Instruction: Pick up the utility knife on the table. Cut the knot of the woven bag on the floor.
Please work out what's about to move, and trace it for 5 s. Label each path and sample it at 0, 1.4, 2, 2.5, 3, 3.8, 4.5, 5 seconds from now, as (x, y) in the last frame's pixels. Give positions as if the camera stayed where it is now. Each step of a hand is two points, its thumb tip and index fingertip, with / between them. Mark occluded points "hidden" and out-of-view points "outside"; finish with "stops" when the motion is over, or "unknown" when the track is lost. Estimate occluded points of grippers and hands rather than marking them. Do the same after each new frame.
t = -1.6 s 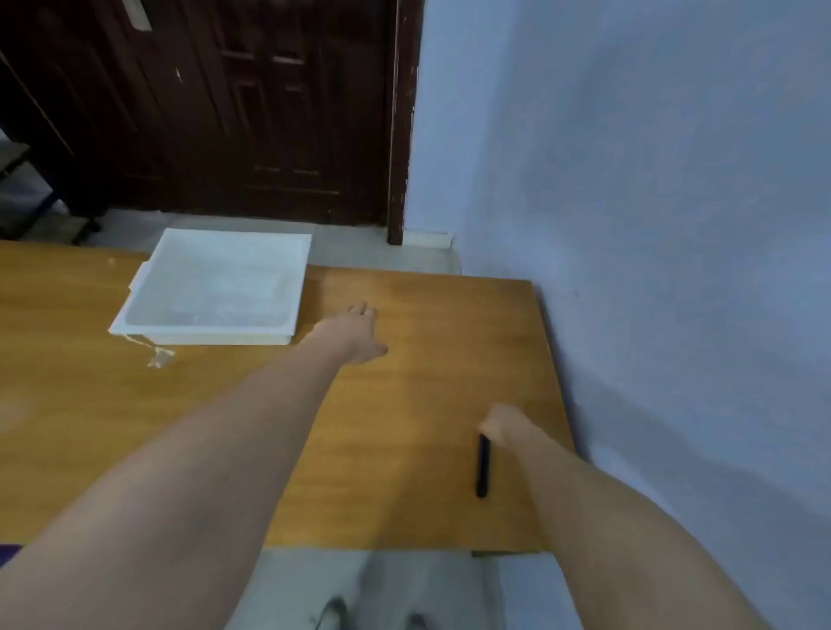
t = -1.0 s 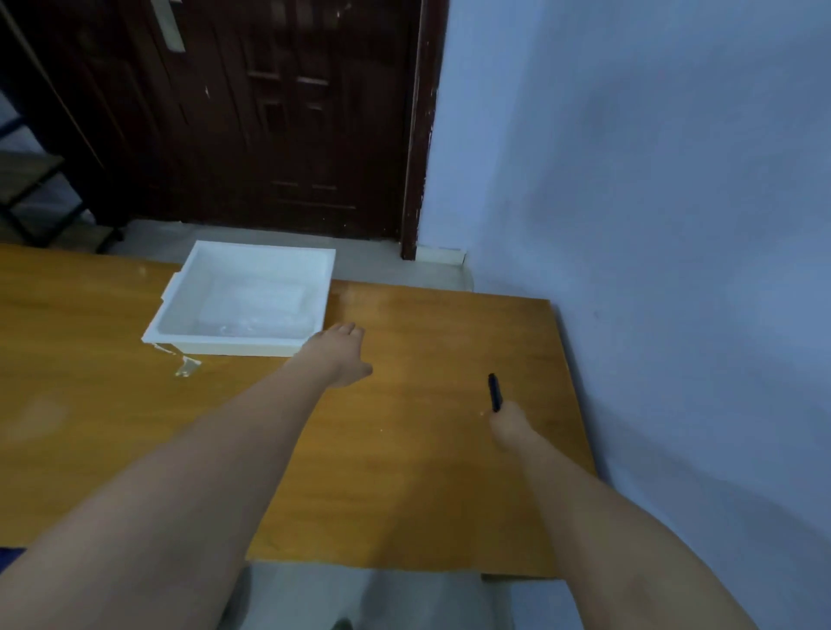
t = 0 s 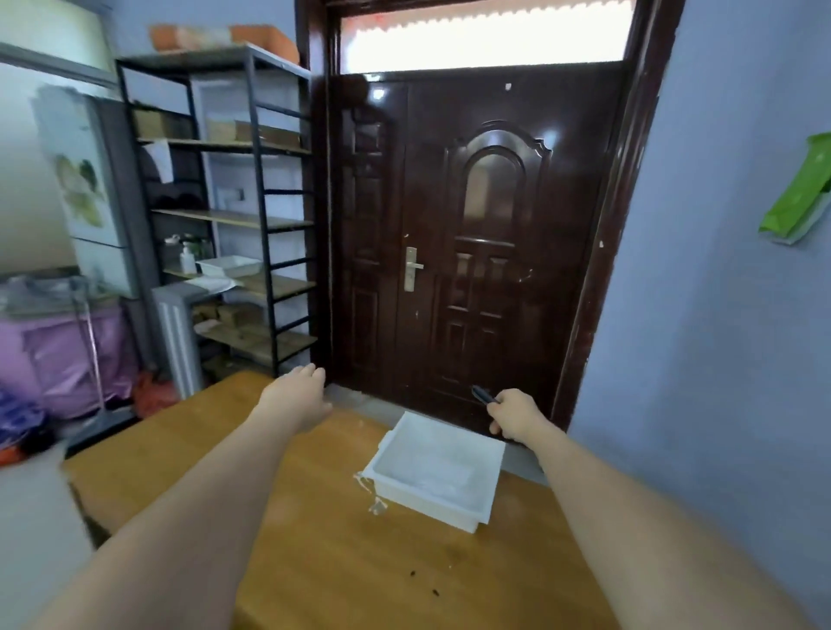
black utility knife: (487, 399) outside outside outside outside outside outside outside
left hand: (331, 398)/(323, 364) outside outside outside outside outside outside outside
right hand: (493, 407)/(491, 413) outside outside outside outside outside outside outside

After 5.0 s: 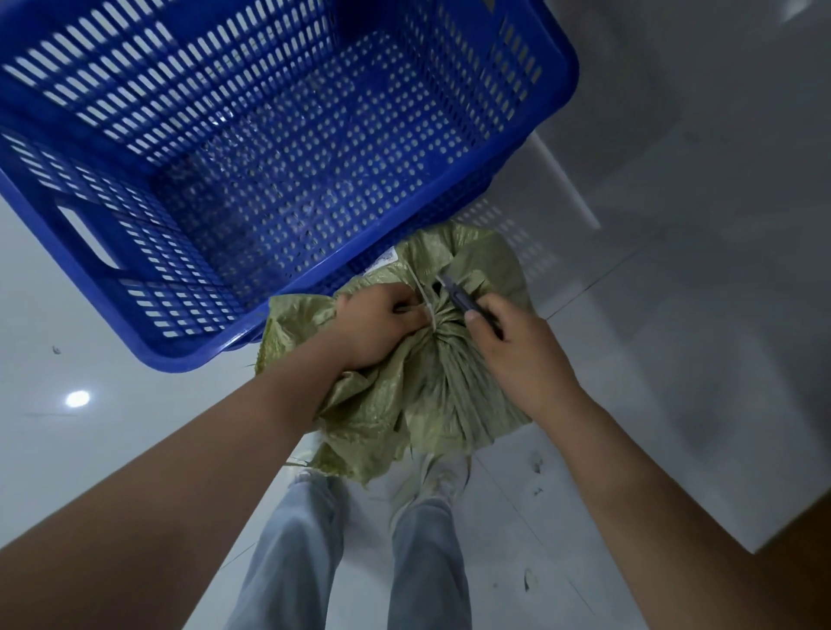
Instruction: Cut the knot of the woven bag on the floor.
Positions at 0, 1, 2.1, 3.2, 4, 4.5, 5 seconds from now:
black utility knife: (473, 308) (494, 312) (445, 268) (474, 339) (467, 335) (471, 337) (472, 342)
left hand: (435, 309)/(414, 324) (424, 313)/(416, 325) (410, 302)/(418, 287) (421, 316)/(448, 310) (417, 313)/(444, 308) (422, 314)/(450, 310) (426, 317)/(450, 315)
right hand: (466, 311)/(466, 329) (470, 320)/(489, 347) (418, 281)/(434, 267) (478, 343)/(470, 356) (469, 338)/(460, 347) (472, 341)/(471, 358) (473, 347)/(473, 365)

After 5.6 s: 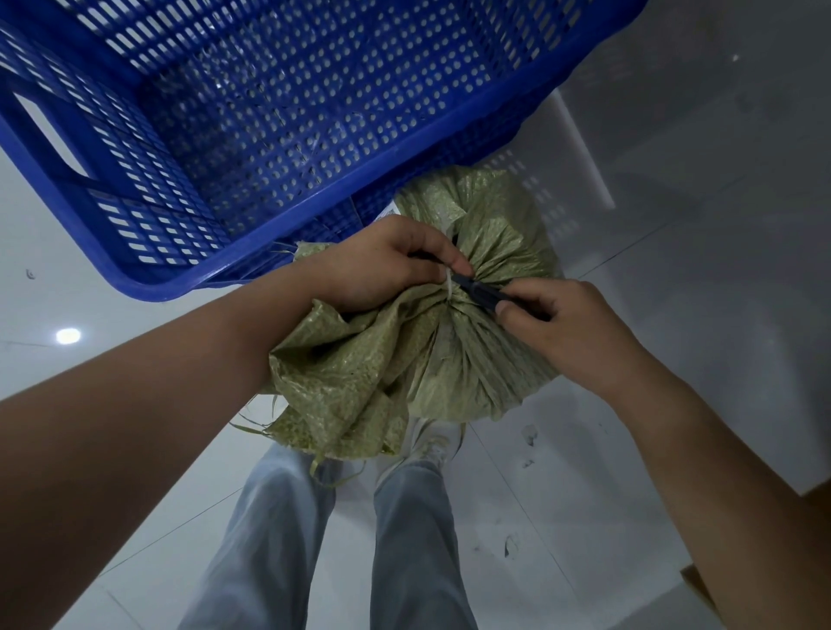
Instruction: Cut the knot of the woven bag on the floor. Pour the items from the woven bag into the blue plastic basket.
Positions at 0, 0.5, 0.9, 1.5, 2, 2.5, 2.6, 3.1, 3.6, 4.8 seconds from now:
black utility knife: (496, 300) (508, 321) (507, 341) (486, 315) (478, 315) (488, 320) (494, 264) (574, 289) (553, 268) hidden
green woven bag: (418, 312) (417, 316) (423, 323) (423, 317) (428, 313) (441, 294) (413, 298) (405, 307) (386, 380) hidden
left hand: (446, 268)/(477, 266) (448, 280)/(469, 277) (444, 309)/(445, 257) (413, 298)/(454, 260) (425, 303)/(459, 261) (433, 295)/(451, 264) (415, 290)/(421, 262) (431, 304)/(416, 231) (427, 355)/(408, 360) unknown
right hand: (494, 302)/(490, 322) (494, 312)/(507, 345) (475, 312)/(497, 351) (461, 328)/(505, 345) (461, 321)/(503, 347) (446, 312)/(498, 355) (443, 258)/(494, 314) (543, 280)/(574, 322) (512, 250)/(548, 252) unknown

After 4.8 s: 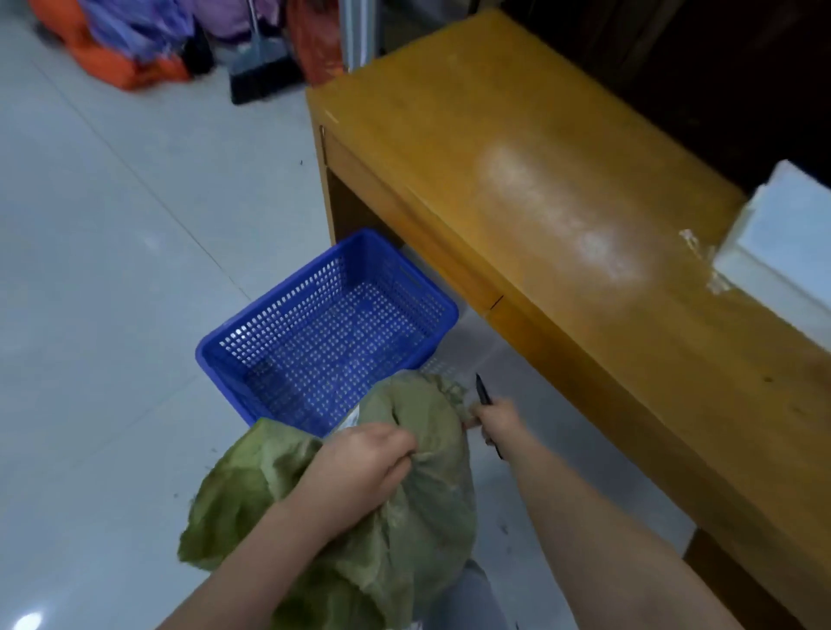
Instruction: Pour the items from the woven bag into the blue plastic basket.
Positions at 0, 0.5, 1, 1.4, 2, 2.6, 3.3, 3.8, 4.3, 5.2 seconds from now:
black utility knife: (487, 407) (493, 400) (491, 267) (473, 141) (354, 182) (351, 253) (330, 262) (361, 296) (404, 324) (441, 254)
green woven bag: (370, 500) (289, 385) (256, 250) (279, 242) (294, 271) (347, 278) (333, 281) (330, 244) (332, 245) (311, 208)
left hand: (406, 461)/(407, 466) (320, 144)/(379, 200) outside (132, 226)/(142, 225) (214, 279)/(234, 287) (335, 298)/(340, 251) (306, 272)/(312, 263) (315, 228)/(326, 219) (294, 178)/(311, 159) (215, 173)/(237, 153)
right hand: (475, 412)/(474, 413) (483, 394)/(489, 390) (474, 265)/(466, 266) (457, 147)/(447, 155) (335, 203)/(323, 189) (339, 264)/(341, 259) (319, 261)/(329, 272) (358, 294)/(355, 280) (392, 323)/(405, 304) (420, 255)/(416, 250)

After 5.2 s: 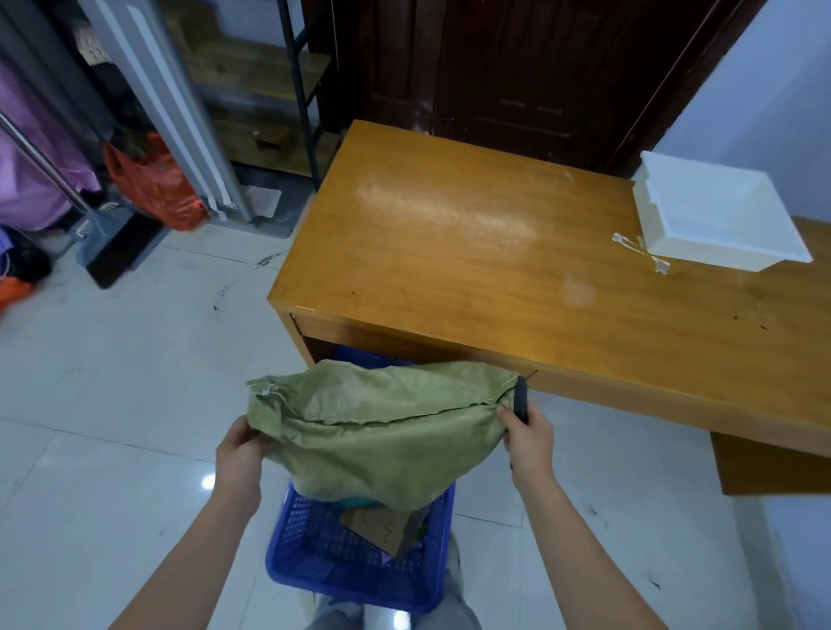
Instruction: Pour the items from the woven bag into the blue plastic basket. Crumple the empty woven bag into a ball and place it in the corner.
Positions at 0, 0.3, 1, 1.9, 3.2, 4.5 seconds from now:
black utility knife: (521, 403) (541, 373) (627, 275) (601, 141) hidden hidden
green woven bag: (386, 429) (380, 413) (369, 340) (454, 357) hidden hidden
left hand: (269, 450)/(278, 418) (271, 402)/(280, 386) (190, 235)/(194, 210) (408, 113)/(470, 110) unknown
right hand: (500, 410)/(500, 412) (516, 373)/(529, 382) (589, 250)/(615, 269) (493, 166)/(499, 126) unknown

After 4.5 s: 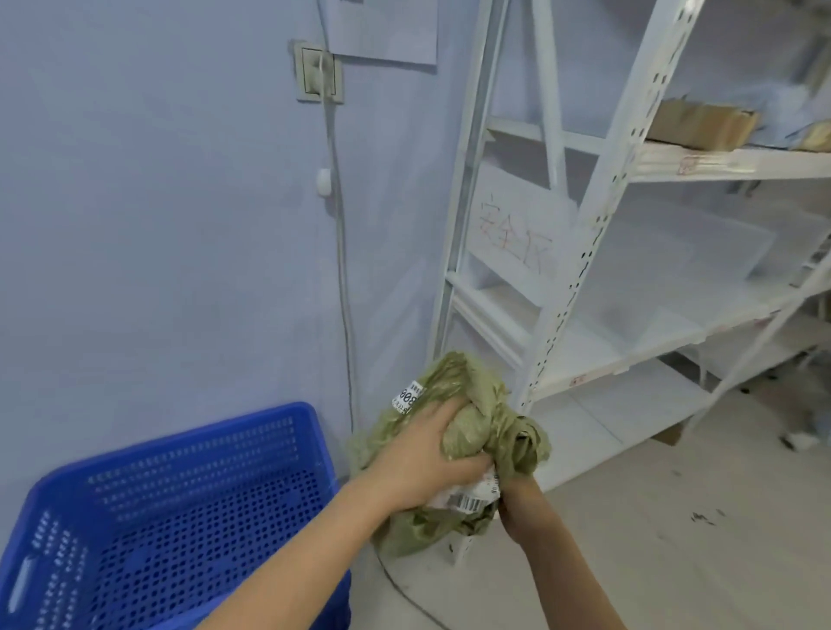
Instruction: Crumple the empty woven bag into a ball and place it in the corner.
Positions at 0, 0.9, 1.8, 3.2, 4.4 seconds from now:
black utility knife: hidden hidden (430, 448) (418, 487) (435, 413)
green woven bag: (448, 448) (410, 377) (407, 451) (401, 481) (402, 431)
left hand: (496, 461)/(491, 411) (425, 370)/(417, 362) (409, 442)/(410, 444) (402, 494)/(398, 479) (380, 412)/(377, 412)
right hand: (466, 476)/(465, 469) (410, 390)/(405, 391) (411, 443)/(411, 448) (409, 477)/(411, 487) (424, 405)/(422, 412)

